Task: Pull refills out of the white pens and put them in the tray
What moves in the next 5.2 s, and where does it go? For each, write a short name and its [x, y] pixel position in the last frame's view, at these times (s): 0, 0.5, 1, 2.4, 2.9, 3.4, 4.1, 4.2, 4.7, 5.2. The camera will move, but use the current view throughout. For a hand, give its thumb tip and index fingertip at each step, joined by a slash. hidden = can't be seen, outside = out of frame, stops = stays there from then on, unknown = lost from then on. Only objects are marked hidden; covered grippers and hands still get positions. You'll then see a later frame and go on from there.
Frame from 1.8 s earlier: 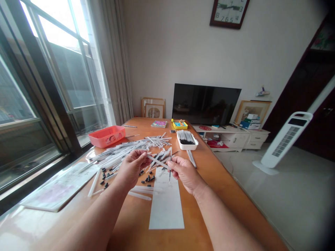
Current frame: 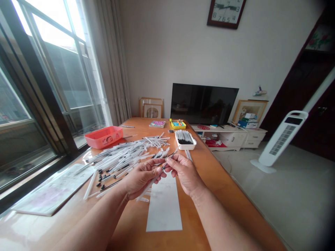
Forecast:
white pen barrel: [148, 187] [147, 186] [149, 171] [150, 170] [158, 172] [159, 173] [159, 172] [159, 172] [160, 175] [160, 172]
left hand: [163, 169]/[166, 162] [161, 167]/[163, 158] [155, 163]/[155, 163] [155, 166]/[154, 167] [159, 171]/[160, 173] [160, 172]/[161, 173] [160, 172]/[160, 175] [160, 172]/[160, 175] [162, 175]/[160, 179] [160, 171]/[159, 177]
right hand: [169, 158]/[169, 162] [163, 165]/[162, 168] [171, 160]/[168, 161] [171, 167]/[171, 168] [167, 165]/[169, 164] [164, 168]/[166, 167] [164, 167]/[164, 168] [163, 168]/[165, 169] [162, 167]/[168, 176] [165, 165]/[165, 171]

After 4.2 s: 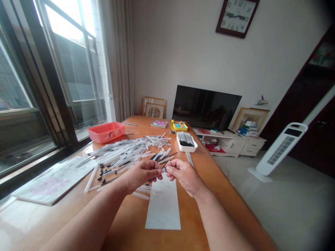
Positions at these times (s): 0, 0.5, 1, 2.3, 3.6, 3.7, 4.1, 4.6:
white pen barrel: [162, 171] [163, 173] [163, 170] [164, 167] [172, 161] [172, 160] [171, 161] [168, 163]
right hand: [167, 167]/[167, 169] [165, 166]/[170, 176] [169, 164]/[167, 170] [171, 161]/[173, 172] [185, 154]/[184, 162] [185, 154]/[184, 162] [184, 154]/[183, 163] [181, 156]/[180, 165]

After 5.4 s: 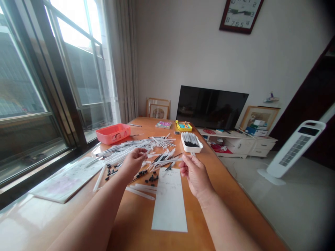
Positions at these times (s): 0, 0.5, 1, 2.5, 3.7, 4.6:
white pen barrel: [169, 161] [161, 158] [162, 159] [163, 163] [204, 159] [199, 161]
right hand: [184, 155]/[183, 160] [178, 160]/[179, 162] [176, 161]/[177, 163] [166, 169]/[164, 167] [207, 160]/[205, 163] [206, 165]/[203, 165]

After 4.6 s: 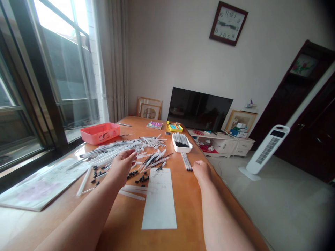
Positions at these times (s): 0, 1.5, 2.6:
left hand: [139, 152]/[137, 151] [124, 175]/[126, 175] [125, 178]/[126, 178]
right hand: [195, 164]/[193, 165] [184, 159]/[182, 161] [180, 161]/[177, 163]

